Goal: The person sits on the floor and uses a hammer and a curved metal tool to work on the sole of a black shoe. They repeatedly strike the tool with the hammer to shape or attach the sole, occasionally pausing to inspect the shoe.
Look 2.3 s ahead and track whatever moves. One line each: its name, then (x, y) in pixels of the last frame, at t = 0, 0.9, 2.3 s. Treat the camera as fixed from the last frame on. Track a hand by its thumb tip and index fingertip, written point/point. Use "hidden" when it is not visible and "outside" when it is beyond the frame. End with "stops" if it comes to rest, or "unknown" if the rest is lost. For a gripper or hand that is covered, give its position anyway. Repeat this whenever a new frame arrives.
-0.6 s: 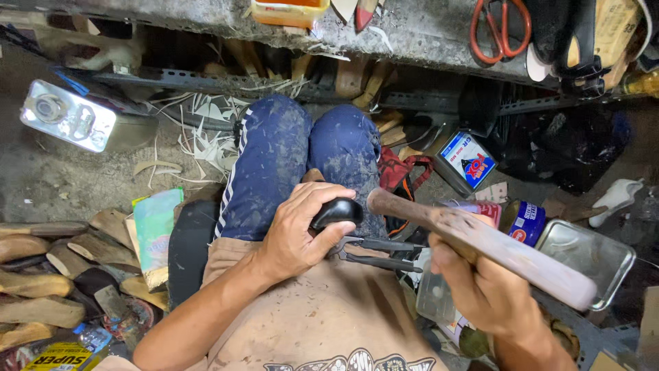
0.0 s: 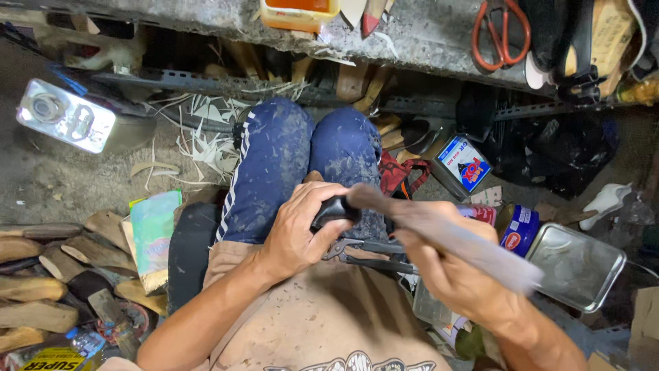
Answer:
black shoe: (334, 211) (293, 195) (292, 199)
long-headed cobbler's hammer: (441, 232) (390, 202) (413, 194)
left hand: (348, 219)/(350, 192) (298, 201)/(308, 178) (291, 203)/(299, 180)
right hand: (408, 233)/(398, 220) (371, 217)/(367, 198) (378, 206)/(375, 196)

